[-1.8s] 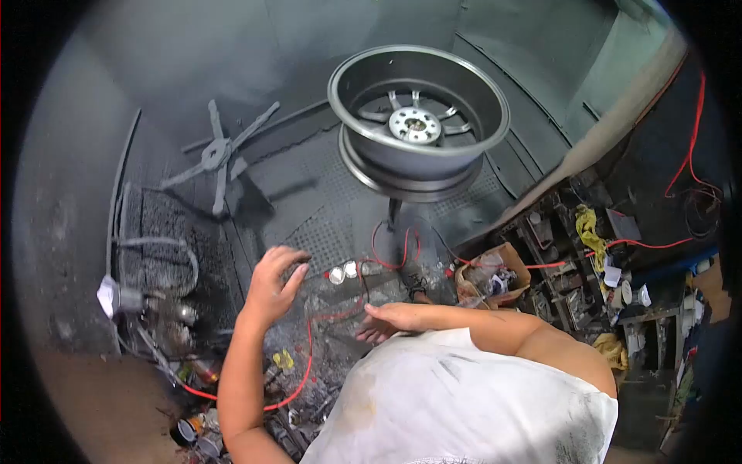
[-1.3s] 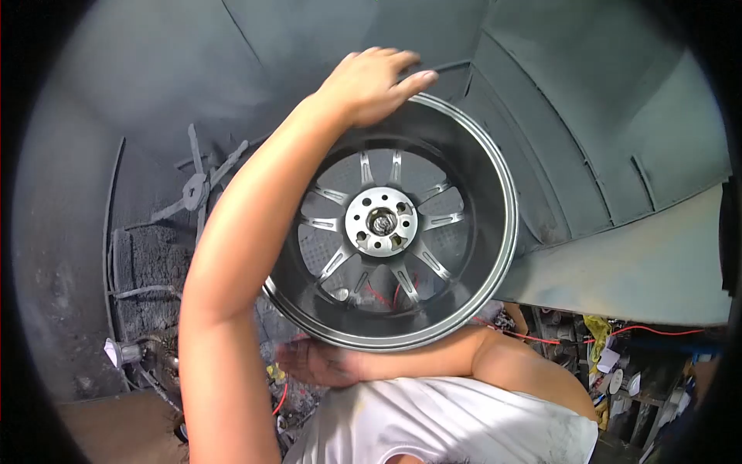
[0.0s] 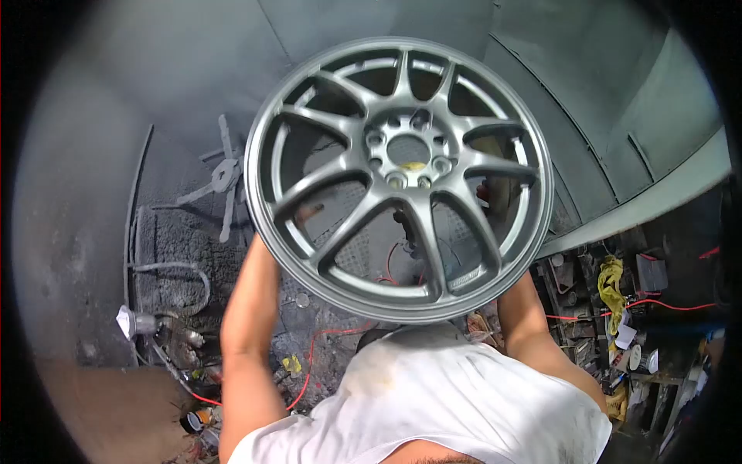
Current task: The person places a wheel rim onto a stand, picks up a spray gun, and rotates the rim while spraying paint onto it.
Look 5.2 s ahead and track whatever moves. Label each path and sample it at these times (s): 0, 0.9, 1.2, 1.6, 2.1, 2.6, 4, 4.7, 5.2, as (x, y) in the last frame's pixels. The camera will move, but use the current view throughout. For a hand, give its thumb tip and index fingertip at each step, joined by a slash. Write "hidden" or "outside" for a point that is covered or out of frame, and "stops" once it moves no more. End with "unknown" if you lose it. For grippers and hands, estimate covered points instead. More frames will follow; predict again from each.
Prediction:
gray alloy wheel rim: (402, 176) (420, 194) stops
metal spray gun with cup and paper filter: (145, 328) (145, 328) (145, 328) (146, 333) (172, 320) (444, 353) (410, 174) (554, 270) (501, 411)
left hand: (295, 189)/(308, 183) (330, 272)/(328, 276) (226, 369)/(208, 374) (178, 367)/(175, 372) (195, 364)/(191, 365) (387, 389)/(375, 372) (349, 211)/(357, 194) (399, 363)/(427, 365) (397, 371)/(390, 359)
right hand: (469, 212)/(458, 213) (465, 231)/(464, 236) (455, 296)/(457, 300) (367, 319)/(375, 321) (282, 360)/(290, 348) (403, 355)/(426, 340) (393, 222)/(405, 201) (517, 292)/(533, 269) (462, 417)/(467, 393)

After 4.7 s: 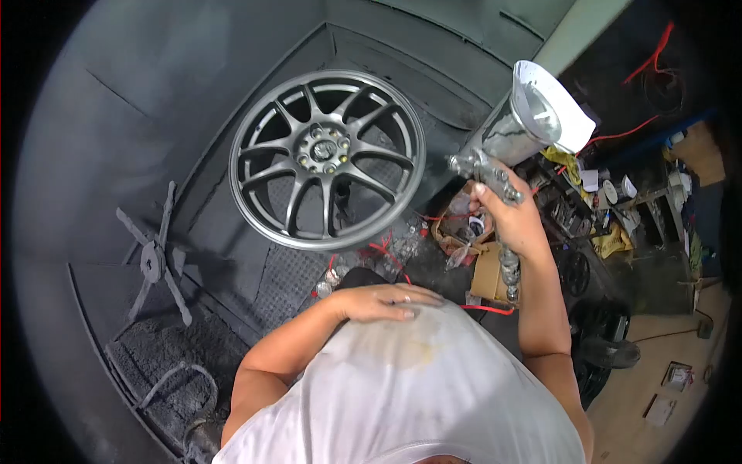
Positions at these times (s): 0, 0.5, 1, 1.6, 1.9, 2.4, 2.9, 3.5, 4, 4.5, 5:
metal spray gun with cup and paper filter: (501, 145) (535, 299) (543, 293) (533, 289) (508, 317) (508, 330) (521, 333) (513, 332) (498, 320) (497, 304) (516, 303)
left hand: (414, 321)/(438, 306) (414, 329)/(399, 324) (364, 278)/(353, 253) (345, 277)/(336, 250) (339, 278)/(332, 252) (329, 277)/(323, 252) (310, 273)/(309, 250) (337, 269)/(330, 257) (341, 272)/(335, 255) (340, 273)/(335, 253) (308, 272)/(308, 252)
right hand: (477, 188)/(477, 160) (503, 328)/(490, 306) (515, 310)/(508, 286) (504, 304)/(505, 279) (482, 335)/(479, 308) (483, 346)/(479, 321) (496, 348)/(491, 322) (492, 342)/(488, 313) (478, 330)/(477, 305) (479, 315)/(481, 290) (495, 315)/(495, 292)

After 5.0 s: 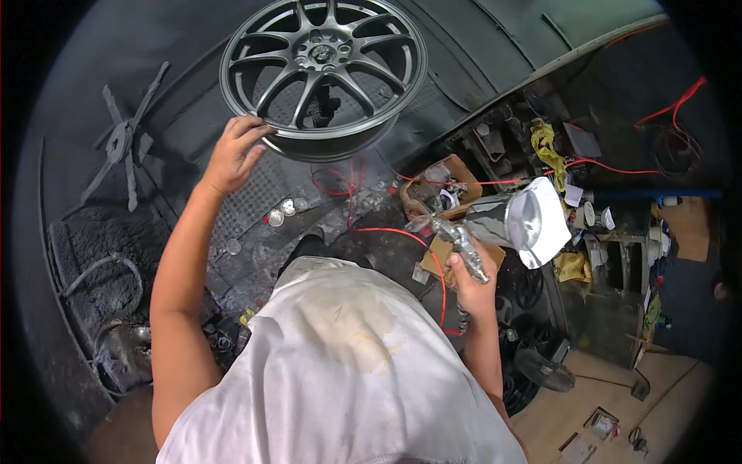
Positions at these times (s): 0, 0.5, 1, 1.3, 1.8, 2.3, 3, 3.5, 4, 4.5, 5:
gray alloy wheel rim: (323, 73) (324, 74) (322, 76) (322, 74) (323, 74) (323, 74) (322, 74) (348, 76) (351, 80) (348, 79) (354, 83)
metal spray gun with cup and paper filter: (482, 227) (461, 243) (478, 238) (498, 243) (492, 249) (497, 254) (508, 231) (504, 227) (471, 233) (492, 245) (498, 250)
left hand: (262, 148)/(269, 128) (269, 144)/(269, 126) (293, 154)/(294, 135) (290, 154)/(293, 134) (286, 152)/(290, 133) (238, 130)/(246, 122) (291, 156)/(290, 134) (292, 155)/(298, 134) (283, 150)/(287, 132) (260, 136)/(266, 122) (302, 156)/(306, 137)
right hand: (450, 255)/(455, 234) (435, 278)/(436, 251) (442, 273)/(448, 247) (457, 272)/(467, 247) (449, 280)/(459, 251) (451, 297)/(455, 263) (464, 255)/(475, 230) (460, 251)/(471, 225) (441, 264)/(444, 242) (457, 271)/(461, 248) (462, 272)/(469, 247)

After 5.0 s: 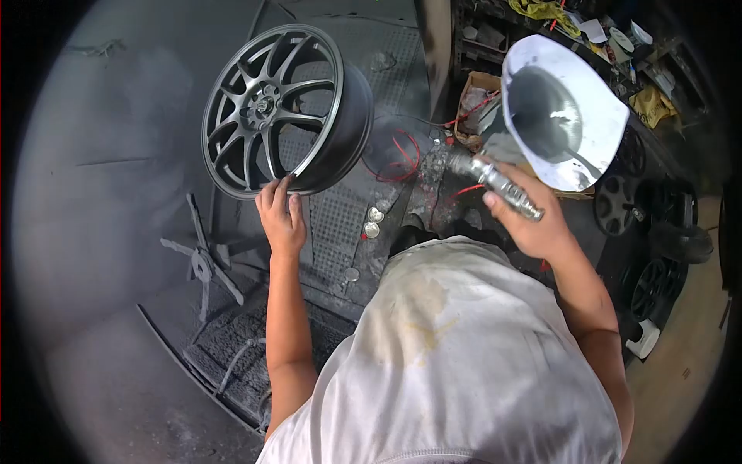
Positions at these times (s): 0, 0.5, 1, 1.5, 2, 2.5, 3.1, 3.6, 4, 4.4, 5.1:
gray alloy wheel rim: (283, 111) (288, 113) (294, 117) (288, 144) (286, 150) (264, 162) (255, 200) (263, 209) (266, 207) (265, 204) (249, 221)
metal spray gun with cup and paper filter: (519, 148) (514, 167) (534, 163) (490, 245) (478, 246) (506, 268) (474, 354) (447, 356) (461, 334) (495, 338) (499, 407)
left hand: (296, 194)/(289, 178) (286, 199)/(285, 184) (265, 209)/(267, 197) (291, 226)/(286, 207) (292, 234)/(284, 214) (262, 251)/(265, 234) (250, 282)/(253, 272) (268, 286)/(265, 270) (269, 286)/(266, 269) (266, 286)/(264, 270) (217, 299)/(215, 289)
right hand: (491, 201)/(486, 167) (491, 227)/(483, 188) (500, 218)/(494, 180) (457, 292)/(453, 257) (451, 295)/(447, 260) (464, 317)/(467, 282) (435, 387)/(438, 356) (423, 387)/(422, 360) (431, 369)/(434, 340) (452, 360)/(459, 337) (460, 422)/(466, 402)

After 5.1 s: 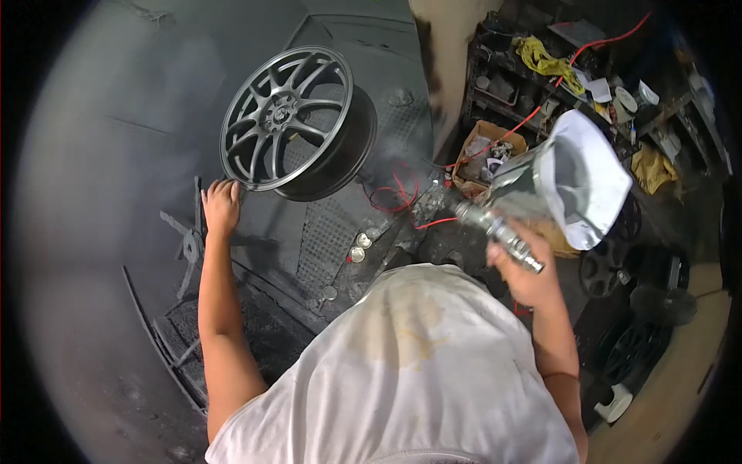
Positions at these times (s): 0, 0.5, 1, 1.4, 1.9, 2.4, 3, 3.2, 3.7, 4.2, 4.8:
gray alloy wheel rim: (296, 122) (290, 139) (292, 144) (303, 137) (316, 153) (301, 131) (280, 158) (266, 187) (249, 202) (239, 228) (225, 248)
metal spray gun with cup and paper filter: (522, 206) (539, 215) (545, 208) (549, 207) (550, 206) (537, 205) (535, 252) (461, 311) (467, 324) (451, 367) (441, 378)
left hand: (237, 185)/(236, 182) (258, 215)/(253, 200) (281, 206)/(274, 192) (258, 202)/(259, 199) (281, 197)/(284, 198) (271, 194)/(276, 191) (226, 217)/(229, 215) (247, 223)/(254, 221) (235, 240)/(243, 231) (218, 250)/(226, 246) (219, 267)/(225, 254)
right hand: (487, 254)/(487, 221) (513, 262)/(509, 234) (519, 253)/(515, 226) (518, 248)/(514, 220) (514, 244)/(515, 214) (499, 251)/(503, 218) (482, 293)/(492, 253) (431, 356)/(430, 322) (432, 370)/(434, 333) (412, 403)/(417, 372) (406, 414)/(406, 386)

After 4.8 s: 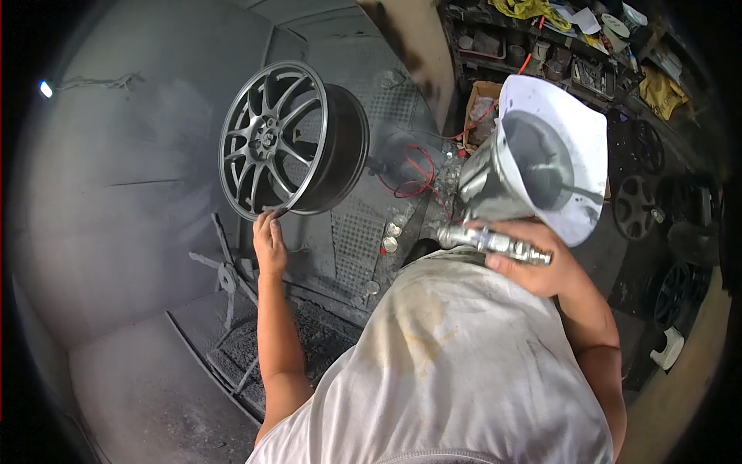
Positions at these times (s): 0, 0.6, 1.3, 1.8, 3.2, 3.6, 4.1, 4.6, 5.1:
gray alloy wheel rim: (289, 140) (278, 195) (255, 208) (245, 223) (273, 154) (269, 153) (268, 153) (269, 150) (271, 147)
metal spray gun with cup and paper filter: (506, 197) (492, 266) (538, 268) (526, 244) (179, 133) (179, 120) (190, 115) (206, 105) (214, 99)
left hand: (273, 220)/(277, 211) (282, 233)/(287, 224) (245, 263)/(247, 255) (375, 310)/(383, 310) (256, 204)/(262, 200) (258, 207)/(263, 202) (302, 222)/(309, 215) (284, 218)/(290, 211) (337, 205)/(342, 198)
right hand: (491, 258)/(479, 222) (468, 317)/(460, 288) (493, 317)/(496, 277) (494, 295)/(495, 256) (184, 177)/(200, 143) (183, 165)/(200, 133) (200, 165)/(208, 134) (218, 154)/(222, 126) (227, 150)/(229, 122)

